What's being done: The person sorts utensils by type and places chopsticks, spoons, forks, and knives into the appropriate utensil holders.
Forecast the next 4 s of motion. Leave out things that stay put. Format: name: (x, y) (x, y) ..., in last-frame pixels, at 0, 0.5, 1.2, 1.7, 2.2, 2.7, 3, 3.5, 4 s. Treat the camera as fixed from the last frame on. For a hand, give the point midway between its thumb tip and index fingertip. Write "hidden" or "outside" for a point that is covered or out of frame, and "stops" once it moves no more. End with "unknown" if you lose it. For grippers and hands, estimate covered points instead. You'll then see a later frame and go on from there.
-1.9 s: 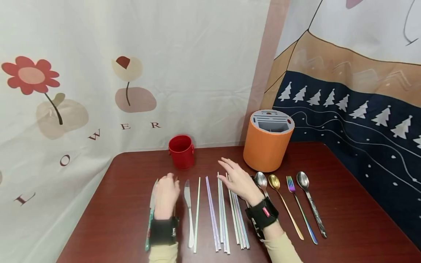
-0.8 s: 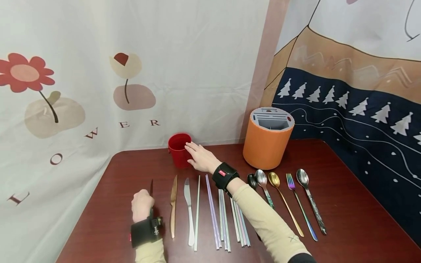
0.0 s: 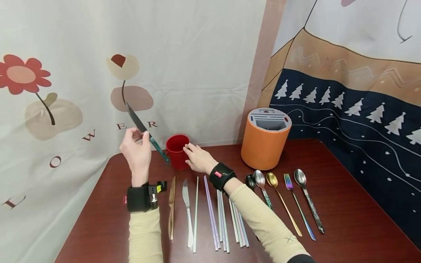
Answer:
green-handled table knife: (148, 135) (157, 135) (167, 146) (169, 147) (175, 141) stops
left hand: (144, 131) (152, 134) (164, 145) (164, 144) (163, 150) (165, 176) (169, 195) (171, 197) (172, 198)

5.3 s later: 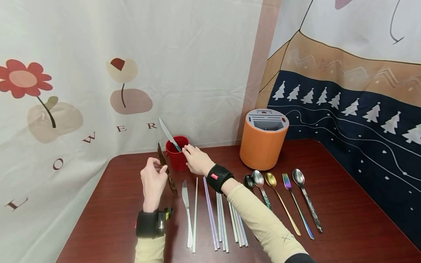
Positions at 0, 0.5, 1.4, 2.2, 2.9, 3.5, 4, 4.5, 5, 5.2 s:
gold table knife: (167, 170) (163, 149) (163, 137) (171, 143) (171, 144) (164, 144) stops
left hand: (162, 166) (159, 146) (157, 136) (169, 143) (170, 145) (163, 146) (164, 144) (165, 151) (173, 172) (178, 186)

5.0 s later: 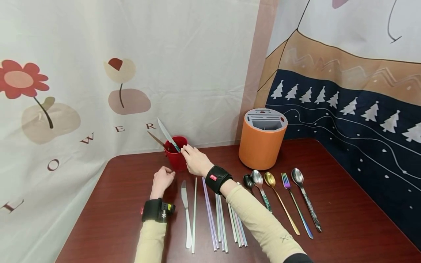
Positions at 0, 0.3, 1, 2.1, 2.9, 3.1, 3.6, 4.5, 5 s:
silver table knife: (187, 213) (187, 213) (187, 212) (182, 200) (174, 171) (171, 162) (162, 142) (159, 137) (160, 141)
left hand: (172, 173) (176, 187) (183, 197) (179, 184) (169, 157) (166, 148) (155, 132) (151, 131) (153, 137)

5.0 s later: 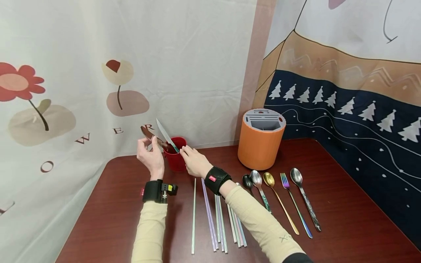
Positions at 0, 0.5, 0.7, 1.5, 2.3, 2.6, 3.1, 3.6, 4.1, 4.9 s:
left hand: (152, 138) (155, 143) (156, 145) (158, 145) (167, 152) (172, 155) (193, 146) (247, 133) (256, 130) (256, 129)

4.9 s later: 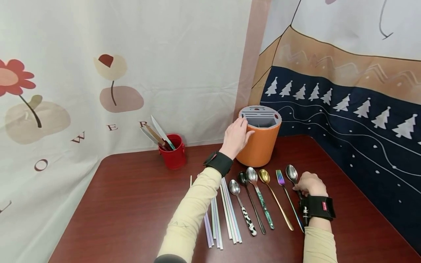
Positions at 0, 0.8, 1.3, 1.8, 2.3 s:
spoon with dark marbled handle: (300, 194) (304, 182) (309, 163) (323, 143) (314, 108)
right hand: (301, 193) (305, 178) (314, 157) (327, 141) (317, 106)

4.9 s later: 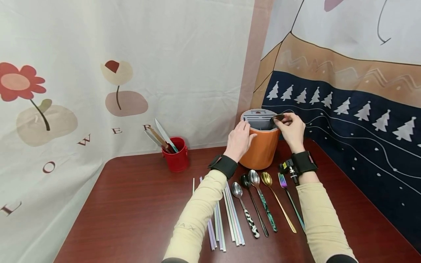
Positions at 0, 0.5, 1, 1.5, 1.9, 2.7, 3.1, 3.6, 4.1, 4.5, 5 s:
iridescent rainbow fork: (293, 204) (293, 204) (293, 204) (293, 204) (292, 202) (292, 199) (289, 186) (289, 171) (295, 157) (302, 151) (316, 145)
right hand: (281, 118) (290, 125) (293, 151) (292, 184) (290, 193) (292, 190) (290, 177) (293, 163) (301, 151) (310, 147) (320, 145)

